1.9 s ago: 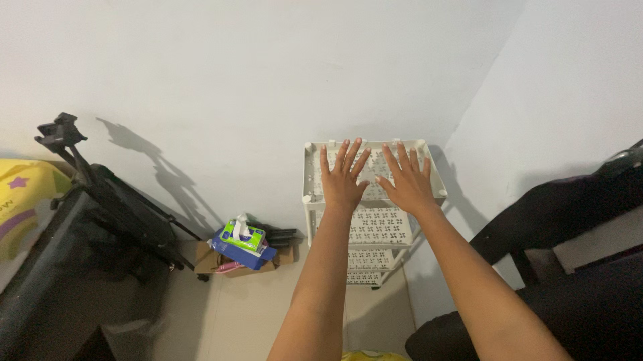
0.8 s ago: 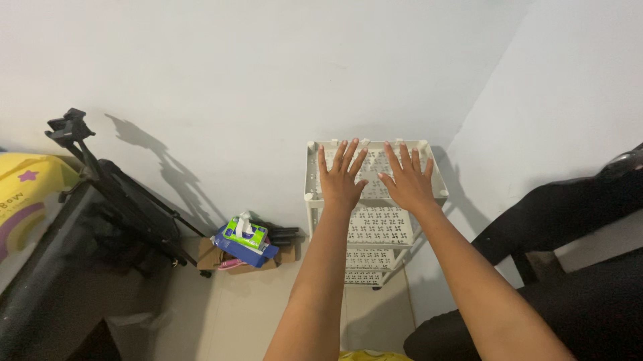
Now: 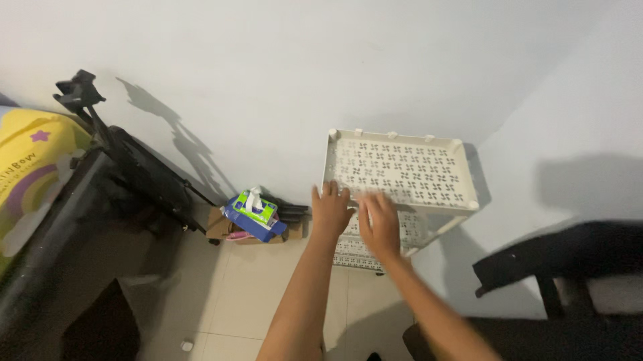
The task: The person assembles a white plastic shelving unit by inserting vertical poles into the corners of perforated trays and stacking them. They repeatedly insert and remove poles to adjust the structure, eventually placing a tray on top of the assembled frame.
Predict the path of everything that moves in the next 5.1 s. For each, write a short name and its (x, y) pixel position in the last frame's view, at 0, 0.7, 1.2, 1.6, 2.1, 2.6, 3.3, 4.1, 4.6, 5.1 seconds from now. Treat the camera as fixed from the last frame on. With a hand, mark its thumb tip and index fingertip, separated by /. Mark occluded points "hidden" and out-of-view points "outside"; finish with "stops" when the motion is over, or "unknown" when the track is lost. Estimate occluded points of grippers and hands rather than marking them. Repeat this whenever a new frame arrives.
white perforated plastic tray: (399, 170) (398, 166) (398, 168) (404, 178) (415, 181) (408, 172) (395, 172) (397, 173) (398, 168) (409, 169)
white wheeled shelving rack: (364, 244) (364, 244) (372, 211) (343, 217) (343, 211) (366, 201) (372, 217) (383, 224) (387, 218) (429, 216)
left hand: (353, 211)/(345, 189) (346, 208)/(348, 188) (332, 206)/(318, 178) (317, 176)/(308, 161) (335, 164)/(328, 135) (342, 153)/(330, 119) (410, 216)/(440, 195) (417, 211)/(438, 199) (425, 208)/(437, 194) outside
right hand: (363, 208)/(360, 199) (375, 201)/(355, 192) (373, 187)/(354, 179) (379, 180)/(361, 172) (387, 172)/(370, 162) (420, 188)/(404, 176) (459, 188)/(442, 177) (458, 196)/(435, 182) (452, 195)/(431, 183) (468, 193)/(447, 179)

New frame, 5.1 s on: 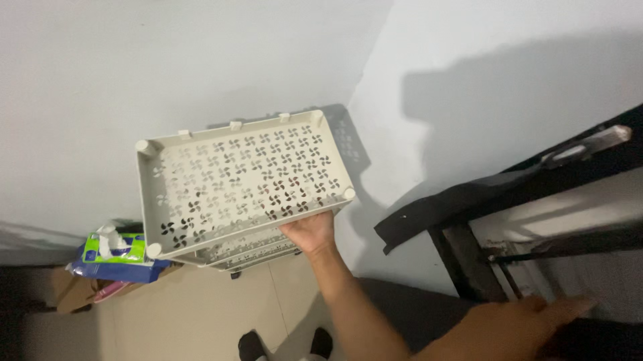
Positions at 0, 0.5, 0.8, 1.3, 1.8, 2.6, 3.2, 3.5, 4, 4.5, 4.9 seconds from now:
white perforated plastic tray: (242, 183) (241, 181) (235, 180) (237, 189) (243, 197) (242, 194) (247, 185) (246, 191) (244, 193) (245, 186) (251, 179)
white wheeled shelving rack: (246, 251) (256, 249) (253, 250) (245, 258) (234, 274) (232, 281) (220, 277) (218, 279) (223, 277) (220, 279) (220, 272)
black curtain: (422, 316) (422, 316) (584, 356) (564, 263) (383, 323) (383, 323) (383, 323) (383, 323) (383, 323) (383, 323) hidden
left hand: (565, 354)/(588, 311) (630, 346)/(625, 293) (621, 352)/(625, 300) (508, 166)/(498, 162) (351, 247)/(332, 182) (246, 241)/(253, 216) (239, 239)/(251, 216) (240, 241)/(251, 218) (173, 218)/(117, 203) (166, 242)/(150, 218) (164, 241)/(146, 218)
right hand: (316, 189)/(292, 181) (319, 188)/(288, 180) (316, 189)/(286, 181) (311, 198)/(281, 191) (305, 204)/(276, 198) (239, 229)/(237, 208) (238, 222)/(236, 209) (217, 232)/(215, 220) (239, 193)/(220, 187) (265, 217)/(242, 206) (232, 199)/(215, 195)

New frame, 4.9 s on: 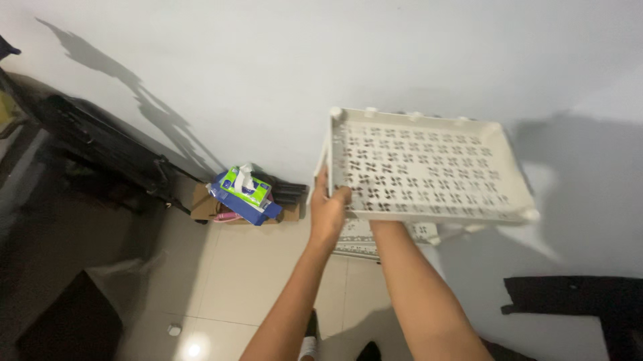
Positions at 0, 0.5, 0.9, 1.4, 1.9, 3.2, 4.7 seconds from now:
white perforated plastic tray: (427, 167) (438, 167) (451, 170) (452, 155) (467, 172) outside (260, 311)
white wheeled shelving rack: (362, 237) (363, 238) (370, 241) (378, 236) (381, 229) (393, 257) (358, 281)
left hand: (346, 191)/(334, 165) (347, 183)/(353, 155) (347, 182)/(356, 155) (348, 173)/(354, 144) (357, 174)/(364, 150) (240, 227)/(247, 200) outside/(233, 357)
right hand: (389, 177)/(374, 166) (381, 178)/(376, 175) (415, 259)/(412, 237) (425, 248)/(413, 239) (429, 251)/(418, 245) (473, 237)/(468, 225) (366, 304)/(369, 299)

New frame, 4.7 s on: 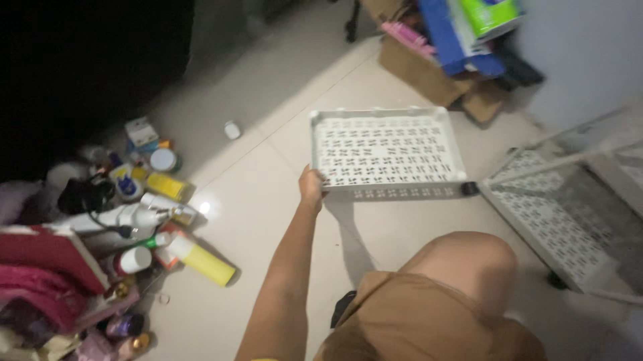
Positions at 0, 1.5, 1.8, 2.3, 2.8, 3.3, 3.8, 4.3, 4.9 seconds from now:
white perforated plastic tray: (385, 150) (409, 146) stops
white wheeled shelving rack: (578, 216) outside outside outside outside outside outside outside outside
left hand: (320, 178)/(322, 166) outside outside outside outside outside outside outside outside
right hand: (558, 243)/(565, 242) outside outside outside outside outside outside outside outside

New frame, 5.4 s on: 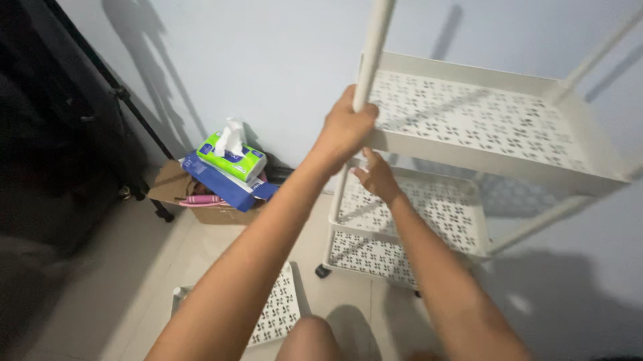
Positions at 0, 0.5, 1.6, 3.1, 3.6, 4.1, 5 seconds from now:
white plastic pole: (376, 40) (376, 40) (376, 40) (377, 8) outside outside outside
left hand: (371, 108)/(369, 93) (379, 98)/(376, 81) (380, 112)/(378, 101) (372, 112)/(362, 108) (372, 116)/(362, 113) (378, 126)/(367, 125) (374, 129)/(371, 124)
right hand: (357, 167)/(364, 150) (357, 147)/(357, 148) (388, 164)/(382, 160) (351, 32)/(363, 22) (341, 18)/(357, 36) (348, 22)/(361, 55) outside/(373, 57)

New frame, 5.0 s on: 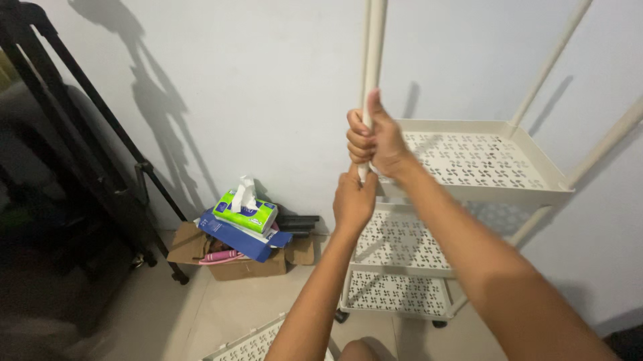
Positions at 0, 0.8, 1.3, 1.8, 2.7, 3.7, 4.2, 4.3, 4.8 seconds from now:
white wheeled shelving rack: (417, 236) (415, 241) (417, 246) (416, 245) (427, 263) stops
white plastic pole: (372, 80) (371, 94) (371, 104) (382, 78) (418, 114) outside outside outside outside
left hand: (373, 177)/(369, 172) (375, 178)/(370, 178) (373, 181)/(364, 170) (368, 178)/(364, 179) (321, 147)/(332, 146) outside outside outside outside
right hand: (375, 89)/(365, 127) (350, 114)/(370, 145) (351, 113)/(365, 142) (388, 53)/(389, 95) (445, 78)/(439, 91) (315, 334)/(317, 335) (320, 353)/(322, 344) (321, 357)/(322, 348) (296, 360)/(298, 341)

